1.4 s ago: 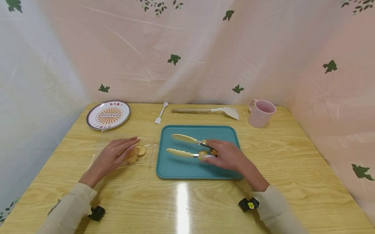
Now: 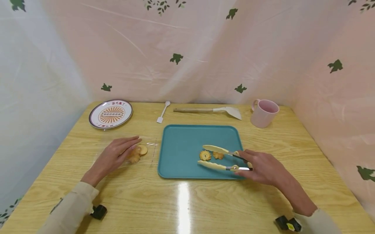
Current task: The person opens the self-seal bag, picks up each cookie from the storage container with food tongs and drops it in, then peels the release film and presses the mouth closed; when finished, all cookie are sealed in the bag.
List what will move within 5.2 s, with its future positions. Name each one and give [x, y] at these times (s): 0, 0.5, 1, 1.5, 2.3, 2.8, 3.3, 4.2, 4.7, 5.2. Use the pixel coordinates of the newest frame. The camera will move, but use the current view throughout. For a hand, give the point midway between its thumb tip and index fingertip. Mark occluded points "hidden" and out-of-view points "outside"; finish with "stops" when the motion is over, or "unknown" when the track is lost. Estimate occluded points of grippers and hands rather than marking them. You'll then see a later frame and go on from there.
food tongs with cream tips: [235, 161] [235, 161] [234, 161] [233, 160] [222, 154] [212, 151] [203, 150] [185, 148] [178, 148] [174, 148]
pale yellow swirl cookie: [205, 155] [205, 155] [205, 156] [203, 157] [192, 151] [182, 149] [174, 148] [156, 149] [150, 149] [146, 149]
right hand: [237, 164] [237, 164] [237, 164] [236, 163] [224, 157] [214, 154] [206, 152] [187, 151] [181, 151] [176, 151]

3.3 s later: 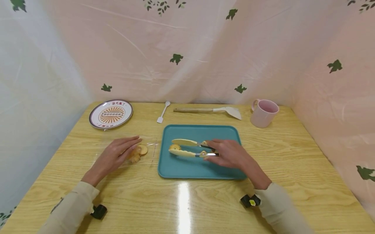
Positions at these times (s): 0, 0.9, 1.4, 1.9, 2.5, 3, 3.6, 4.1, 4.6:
food tongs with cream tips: [203, 150] [185, 148] [179, 148] [174, 148] [173, 148] [172, 149] [185, 148] [204, 149] [221, 150]
pale yellow swirl cookie: [175, 148] [157, 149] [150, 149] [146, 149] [144, 150] stops
right hand: [206, 152] [187, 151] [181, 151] [177, 151] [175, 152] [174, 152] [187, 151] [205, 153] [222, 154]

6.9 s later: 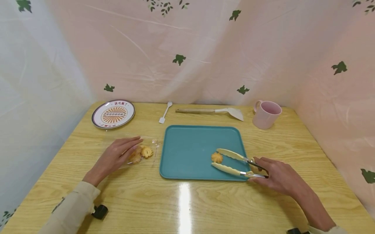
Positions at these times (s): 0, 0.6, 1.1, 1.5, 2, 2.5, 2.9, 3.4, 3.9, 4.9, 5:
food tongs with cream tips: [251, 168] [250, 168] [247, 167] [241, 164] [228, 159] [215, 154] [204, 153] [194, 151] [185, 150] [176, 149] [175, 149]
golden brown swirl cookie: [217, 157] [217, 158] [214, 157] [208, 155] [196, 152] [183, 150] [172, 150] [162, 150] [154, 150] [145, 150] [145, 150]
right hand: [251, 171] [252, 170] [249, 169] [242, 166] [229, 162] [216, 157] [206, 155] [195, 154] [186, 153] [178, 153] [177, 153]

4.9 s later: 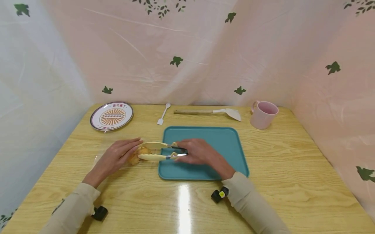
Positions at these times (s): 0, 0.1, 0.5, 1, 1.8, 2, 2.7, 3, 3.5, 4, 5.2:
food tongs with cream tips: [174, 150] [174, 150] [171, 150] [172, 150] [168, 150] [168, 150] [168, 150] [170, 150] [177, 150] [185, 150] [219, 150]
right hand: [176, 154] [175, 153] [173, 153] [174, 153] [170, 152] [170, 152] [170, 152] [171, 153] [179, 152] [186, 152] [219, 153]

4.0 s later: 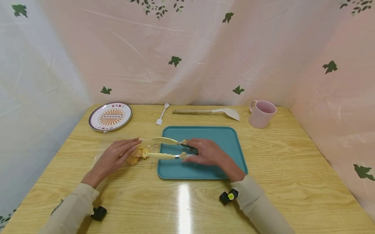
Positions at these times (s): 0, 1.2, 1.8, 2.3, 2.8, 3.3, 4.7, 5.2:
food tongs with cream tips: [184, 150] [217, 150] [235, 151] [250, 154] [261, 157] [270, 161] [280, 167] [281, 167]
right hand: [185, 152] [218, 152] [236, 154] [249, 156] [259, 163] [267, 166] [280, 173] [280, 174]

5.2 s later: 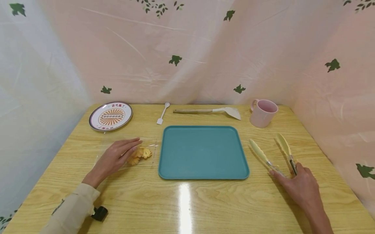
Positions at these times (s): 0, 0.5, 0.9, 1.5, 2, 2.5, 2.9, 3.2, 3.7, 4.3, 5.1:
right hand: [282, 174] [280, 172] [283, 168] [232, 159] [175, 169] [150, 165] [145, 164] stops

